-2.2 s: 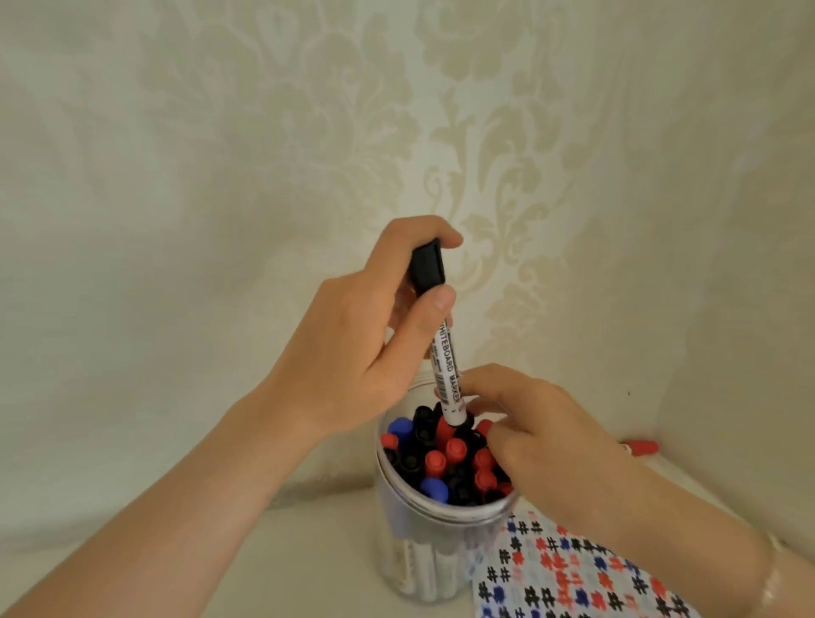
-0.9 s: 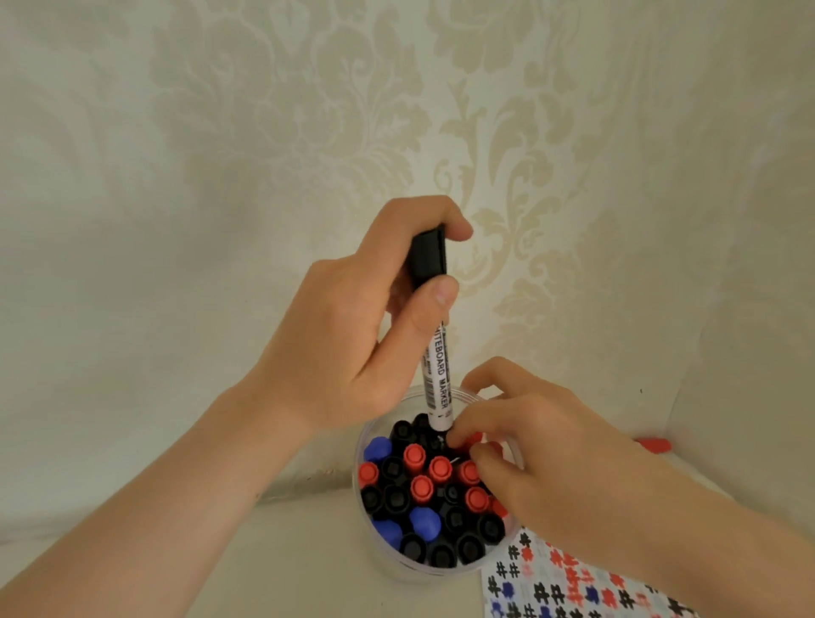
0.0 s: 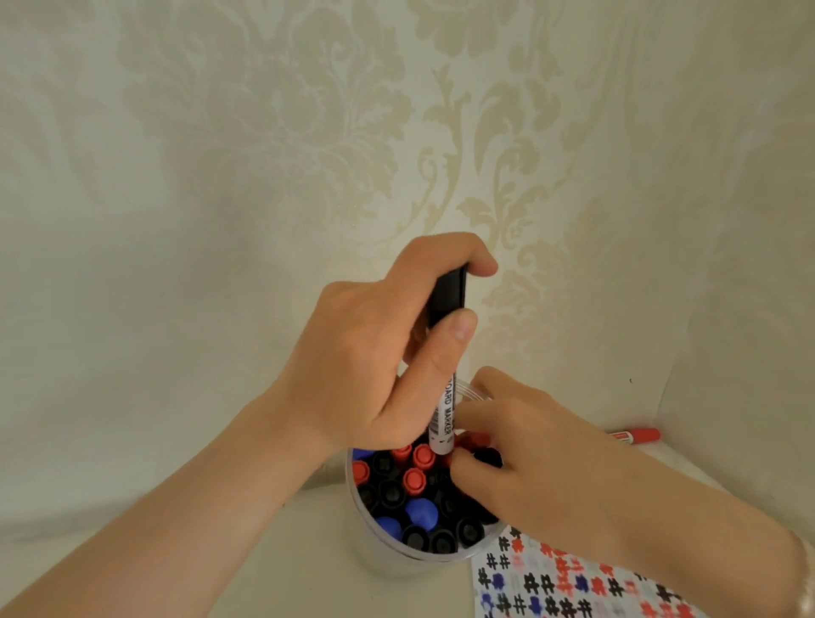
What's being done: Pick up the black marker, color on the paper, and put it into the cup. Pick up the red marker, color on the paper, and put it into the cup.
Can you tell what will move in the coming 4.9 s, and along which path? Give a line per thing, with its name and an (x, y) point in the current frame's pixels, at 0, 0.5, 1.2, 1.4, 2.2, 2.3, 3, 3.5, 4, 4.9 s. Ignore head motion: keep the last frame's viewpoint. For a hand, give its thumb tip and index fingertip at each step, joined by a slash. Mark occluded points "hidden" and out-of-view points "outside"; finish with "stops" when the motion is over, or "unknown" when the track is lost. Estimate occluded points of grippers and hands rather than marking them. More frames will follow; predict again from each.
black-capped whiteboard marker: (446, 363) (443, 340) hidden hidden hidden hidden hidden hidden hidden hidden
red-capped white marker: (628, 437) (628, 437) (628, 437) (628, 437) (628, 437) (607, 435) (798, 418) hidden hidden outside
clear plastic cup of markers: (423, 491) (422, 490) (419, 484) (416, 482) (424, 469) (425, 468) (430, 461) stops
left hand: (465, 285)/(491, 250) (468, 277)/(487, 233) (451, 368)/(470, 355) (463, 369)/(469, 364) (455, 333)/(457, 355) (469, 330)/(465, 354) (594, 331)/(593, 308) (717, 478)/(745, 513) (784, 556)/(698, 505) outside
right hand: (432, 440)/(446, 464) (437, 421)/(405, 430) (442, 408)/(459, 416) (449, 399)/(455, 399) (579, 419)/(557, 413) (605, 435)/(575, 425) (617, 352)/(631, 359) (652, 437)/(702, 461) (698, 447)/(731, 482) outside

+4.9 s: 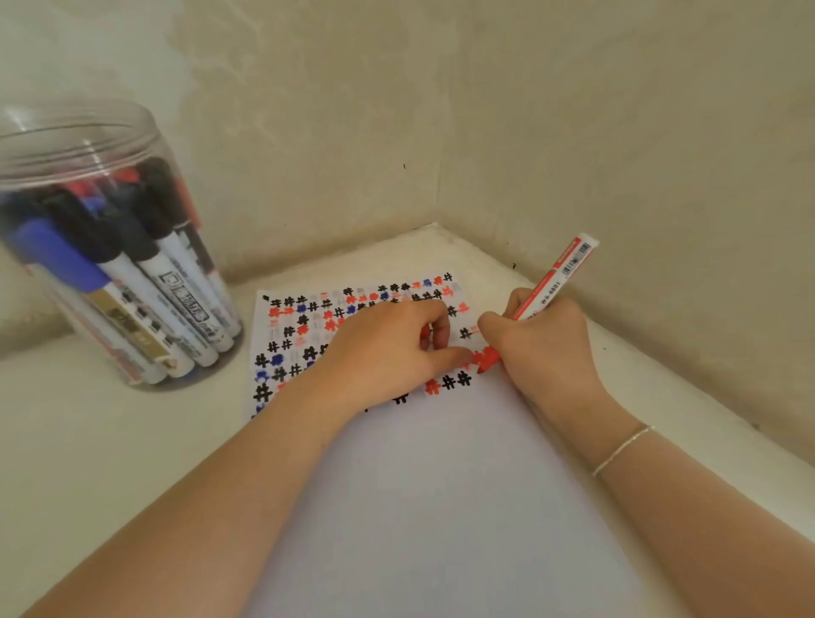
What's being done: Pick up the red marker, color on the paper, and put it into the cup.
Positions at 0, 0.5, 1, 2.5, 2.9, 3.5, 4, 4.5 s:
red-capped white marker: (537, 298) (509, 306) (512, 308) (476, 293) (436, 294) (431, 284) hidden hidden
left hand: (477, 348)/(441, 346) (472, 348)/(438, 350) (472, 349)/(438, 350) (438, 327)/(451, 286) (435, 329)/(454, 311) (428, 279)/(421, 306) (296, 69)/(289, 46) outside
right hand: (491, 324)/(514, 330) (485, 324)/(502, 329) (489, 326)/(505, 332) (500, 274)/(519, 295) (502, 259)/(462, 292) (433, 300)/(447, 324) (320, 137)/(325, 152) outside

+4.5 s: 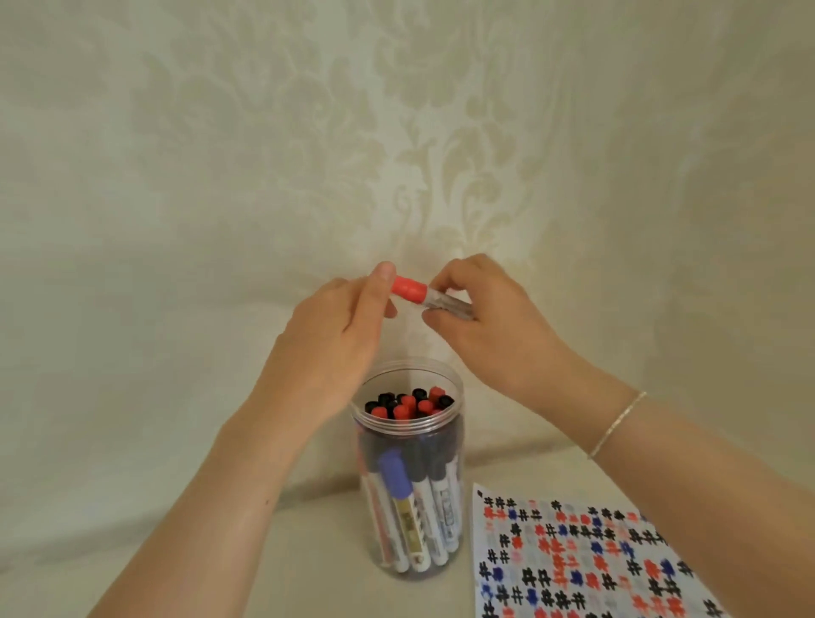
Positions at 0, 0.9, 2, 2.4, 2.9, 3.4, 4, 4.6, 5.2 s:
red-capped white marker: (436, 299) (494, 381) (516, 429) (560, 422) (564, 393) (489, 392) (474, 397) hidden hidden
clear plastic cup of markers: (410, 469) (433, 502) (453, 484) (459, 469) (464, 456) (479, 464) (475, 464) (453, 461) (440, 455)
left hand: (390, 261)/(406, 315) (406, 395)/(418, 394) (433, 416)/(458, 411) (428, 400)/(457, 393) (435, 393)/(460, 399) (457, 431)/(467, 423) (434, 405)/(449, 411) (437, 392)/(444, 401) (471, 339)/(482, 326)
right hand: (421, 302)/(425, 296) (483, 374)/(473, 393) (492, 406)/(498, 438) (545, 402)/(541, 428) (552, 379)/(542, 400) (467, 399)/(472, 405) (467, 385)/(459, 381) (470, 407)/(443, 407) (432, 430)/(461, 333)

